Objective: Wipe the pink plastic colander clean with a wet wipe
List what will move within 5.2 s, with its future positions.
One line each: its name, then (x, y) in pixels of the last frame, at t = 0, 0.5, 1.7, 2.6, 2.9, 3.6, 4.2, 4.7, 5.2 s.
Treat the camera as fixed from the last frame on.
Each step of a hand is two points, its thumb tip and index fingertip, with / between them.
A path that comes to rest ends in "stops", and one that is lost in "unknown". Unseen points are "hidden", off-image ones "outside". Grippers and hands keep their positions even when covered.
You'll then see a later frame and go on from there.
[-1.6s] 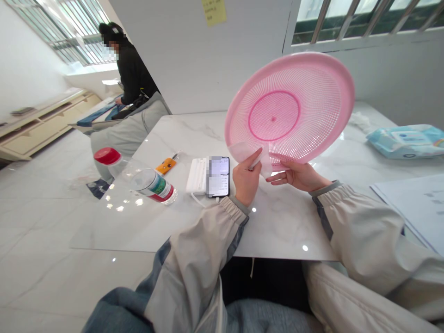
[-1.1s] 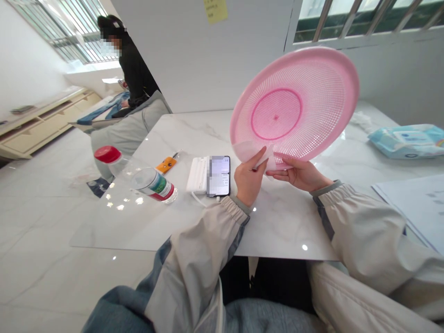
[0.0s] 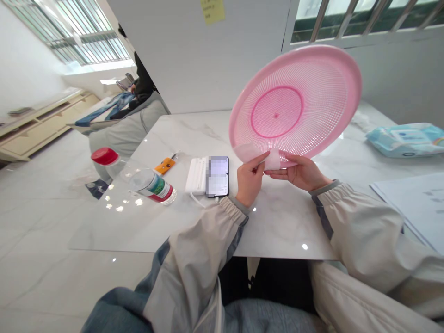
pink plastic colander: (294, 105) (296, 105) (298, 116) (298, 114) (296, 116) (290, 110) (299, 118) (292, 113) (287, 113)
white wet wipe: (258, 154) (259, 155) (260, 155) (254, 154) (251, 154) (249, 153) (250, 152) stops
left hand: (261, 164)/(267, 153) (263, 162)/(267, 152) (262, 161)/(265, 151) (263, 165)/(272, 156) (258, 165)/(268, 155) (260, 162)/(266, 156) (257, 163)/(266, 155) (275, 169)/(274, 159) (276, 170)/(275, 164)
right hand: (282, 154)/(269, 155) (283, 154)/(275, 153) (283, 156)/(276, 142) (300, 143)/(297, 137) (305, 138)/(296, 138) (293, 144)/(289, 138) (309, 137)/(303, 133) (302, 139)/(295, 135) (297, 141)/(291, 135)

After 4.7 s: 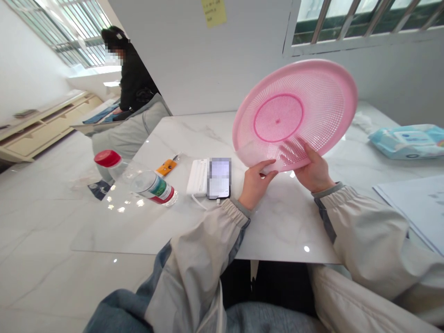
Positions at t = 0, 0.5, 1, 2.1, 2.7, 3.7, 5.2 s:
pink plastic colander: (294, 115) (289, 115) (301, 105) (302, 116) (294, 108) (294, 110) (296, 120)
right hand: (304, 141)/(297, 137) (299, 143)/(293, 137) (295, 146)/(288, 139) (302, 143)/(292, 138) (289, 149)/(278, 143) (289, 151)/(281, 144) (287, 153)/(281, 145)

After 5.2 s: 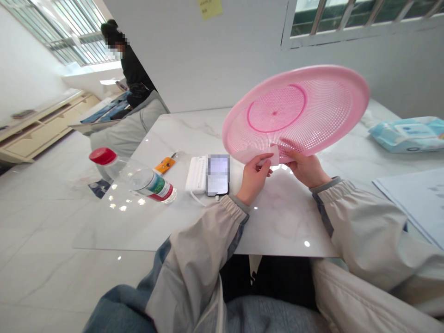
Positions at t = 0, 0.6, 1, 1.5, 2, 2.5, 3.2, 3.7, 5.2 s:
pink plastic colander: (294, 114) (287, 112) (286, 109) (284, 112) (289, 117) (290, 111) (291, 101) (295, 103) (290, 106)
left hand: (271, 160)/(273, 155) (271, 161)/(274, 155) (271, 162)/(274, 157) (270, 162)/(274, 157) (270, 161)/(275, 156) (271, 162)/(276, 158) (274, 162)/(279, 158) (267, 162)/(273, 155) (273, 170)/(272, 150)

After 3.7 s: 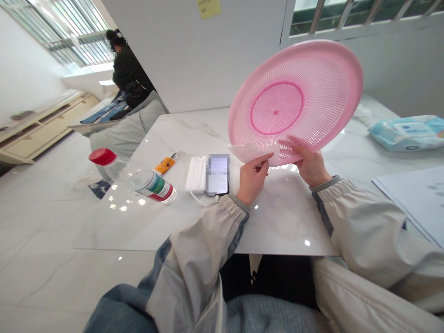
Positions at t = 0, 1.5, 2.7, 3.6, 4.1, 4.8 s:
pink plastic colander: (294, 103) (288, 106) (286, 107) (280, 110) (277, 112) (270, 106)
left hand: (267, 162)/(272, 154) (272, 170)/(272, 149) (268, 168)/(269, 152) (264, 167)/(272, 160) (263, 168)/(273, 161) (260, 164)/(270, 157)
right hand: (290, 142)/(287, 137) (289, 145)/(283, 137) (286, 147)/(281, 137) (290, 143)/(282, 137) (290, 142)/(281, 138) (278, 152)/(270, 158)

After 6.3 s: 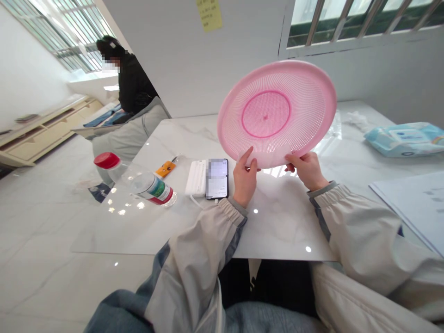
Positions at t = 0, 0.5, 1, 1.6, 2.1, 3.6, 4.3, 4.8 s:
pink plastic colander: (276, 114) (275, 109) (290, 110) (283, 133) (312, 125) (317, 120) (315, 110) (325, 101)
white wet wipe: (285, 154) (277, 155) (287, 156) (294, 153) (291, 156) (291, 156) (292, 157) (295, 154)
left hand: (256, 159)/(253, 147) (257, 158)/(254, 148) (261, 161)/(263, 151) (235, 144)/(239, 146) (260, 156)/(262, 152) (268, 159)/(270, 166) (276, 162)/(277, 173) (279, 165)/(280, 172)
right hand: (283, 156)/(291, 165) (267, 164)/(265, 170) (273, 160)/(272, 166) (277, 157)/(272, 160) (273, 162)/(273, 169) (275, 163)/(272, 169) (275, 163)/(273, 172) (279, 155)/(277, 168)

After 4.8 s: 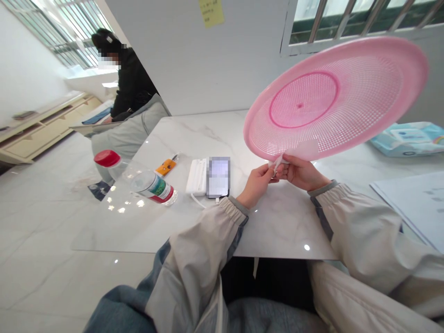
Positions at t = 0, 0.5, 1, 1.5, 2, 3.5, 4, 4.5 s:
pink plastic colander: (329, 100) (322, 107) (321, 107) (321, 104) (318, 111) (295, 121) (298, 120) (305, 119)
left hand: (281, 164)/(282, 171) (274, 161)/(274, 163) (277, 163)/(275, 171) (275, 160)/(273, 174) (275, 166)/(273, 162) (247, 148)/(245, 149) (256, 152)/(258, 155) (263, 157)/(265, 161)
right hand: (281, 154)/(279, 167) (279, 155)/(277, 165) (277, 160)/(274, 170) (276, 158)/(270, 166) (276, 157)/(268, 161) (277, 158)/(274, 159) stops

